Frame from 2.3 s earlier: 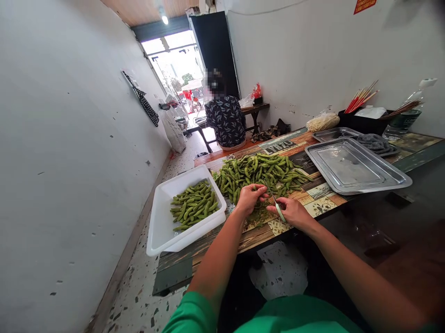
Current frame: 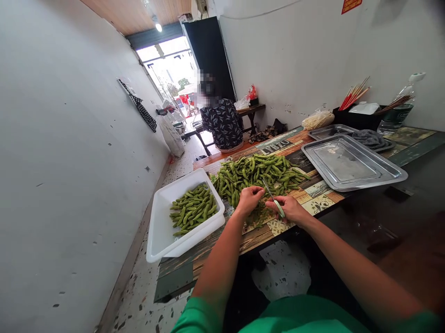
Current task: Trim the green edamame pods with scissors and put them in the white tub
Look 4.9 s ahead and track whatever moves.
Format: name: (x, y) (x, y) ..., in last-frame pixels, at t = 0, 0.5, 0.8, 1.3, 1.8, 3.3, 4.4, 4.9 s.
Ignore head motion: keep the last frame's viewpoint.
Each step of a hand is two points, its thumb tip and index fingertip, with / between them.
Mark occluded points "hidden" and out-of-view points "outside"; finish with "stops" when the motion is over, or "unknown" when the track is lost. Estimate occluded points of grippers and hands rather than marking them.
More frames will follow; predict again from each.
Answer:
handful of green edamame pods: (259, 192) (260, 193) (260, 194) (254, 191) (259, 187) (251, 185) (253, 191) (248, 188)
left hand: (264, 190)/(265, 191) (265, 195)/(266, 196) (267, 195)/(266, 196) (259, 187)/(254, 188) (264, 186)/(258, 189) (249, 189)/(253, 185) (258, 184)/(252, 186) (250, 184)/(246, 185)
right hand: (265, 204)/(268, 208) (273, 206)/(278, 205) (275, 207)/(285, 209) (262, 205)/(270, 210) (262, 200)/(268, 207) (267, 203)/(272, 208) (260, 203)/(267, 208) (263, 202)/(270, 207)

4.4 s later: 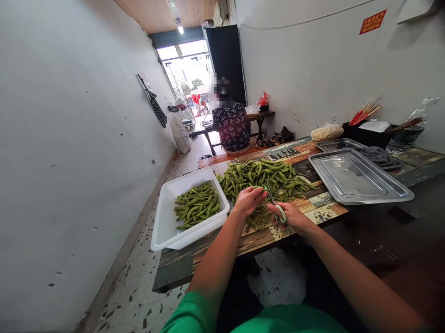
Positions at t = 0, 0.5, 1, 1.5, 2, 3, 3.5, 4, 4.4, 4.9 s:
left hand: (264, 187)/(258, 189) (256, 187)/(252, 187) (263, 200)/(259, 198) (266, 201)/(265, 201) (268, 193)/(268, 191) (272, 193)/(263, 193) (270, 189)/(266, 194) (262, 186)/(258, 188) (262, 199)/(258, 200) (261, 196)/(260, 198)

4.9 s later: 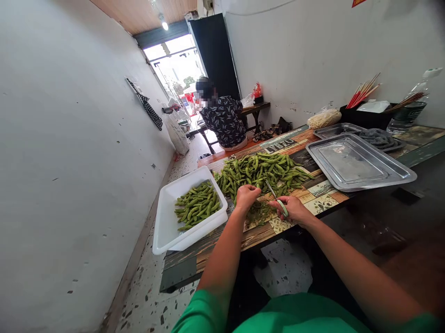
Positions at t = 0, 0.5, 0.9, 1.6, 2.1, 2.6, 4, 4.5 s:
handful of green edamame pods: (255, 191) (259, 190) (260, 190) (255, 192) (208, 174) hidden hidden hidden
left hand: (259, 191)/(258, 193) (269, 187)/(266, 190) (270, 187)/(266, 189) (260, 182)/(257, 185) (215, 171)/(213, 167) (243, 195)/(245, 195) (272, 185)/(270, 190) (268, 183)/(264, 188)

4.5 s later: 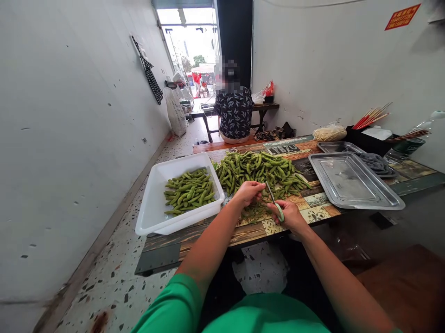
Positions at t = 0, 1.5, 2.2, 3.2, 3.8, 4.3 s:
handful of green edamame pods: (259, 191) (261, 193) (264, 189) (258, 182) (192, 187) hidden
left hand: (269, 184)/(263, 188) (262, 194)/(264, 192) (268, 189)/(269, 188) (267, 178)/(263, 184) (217, 163)/(210, 155) (252, 192)/(252, 187)

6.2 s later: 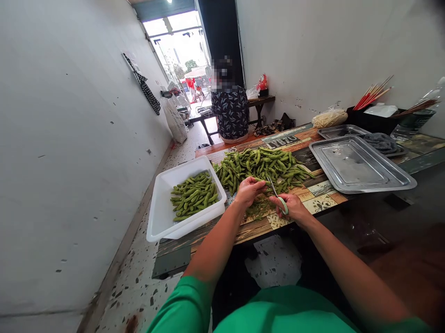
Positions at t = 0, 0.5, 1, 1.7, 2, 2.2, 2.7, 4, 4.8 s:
left hand: (268, 182)/(257, 182) (265, 186)/(265, 186) (268, 190)/(270, 189) (271, 183)/(268, 185) (271, 184)/(269, 186) (270, 184)/(267, 187) (270, 181)/(263, 182) (262, 183)/(263, 189) (266, 181)/(262, 181)

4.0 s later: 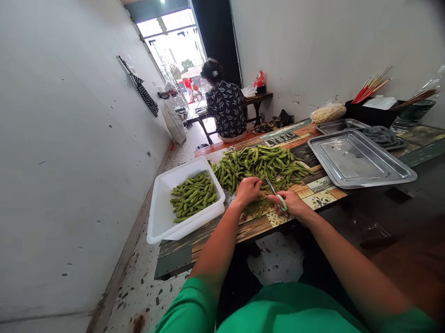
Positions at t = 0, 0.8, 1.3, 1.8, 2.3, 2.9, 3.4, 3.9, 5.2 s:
left hand: (261, 181)/(262, 187) (264, 179)/(261, 180) (266, 179)/(261, 180) (264, 186)/(263, 184) (261, 180)/(261, 183) (266, 182)/(263, 187) (267, 182)/(262, 189) (260, 180)/(254, 179) (256, 176)/(250, 178)

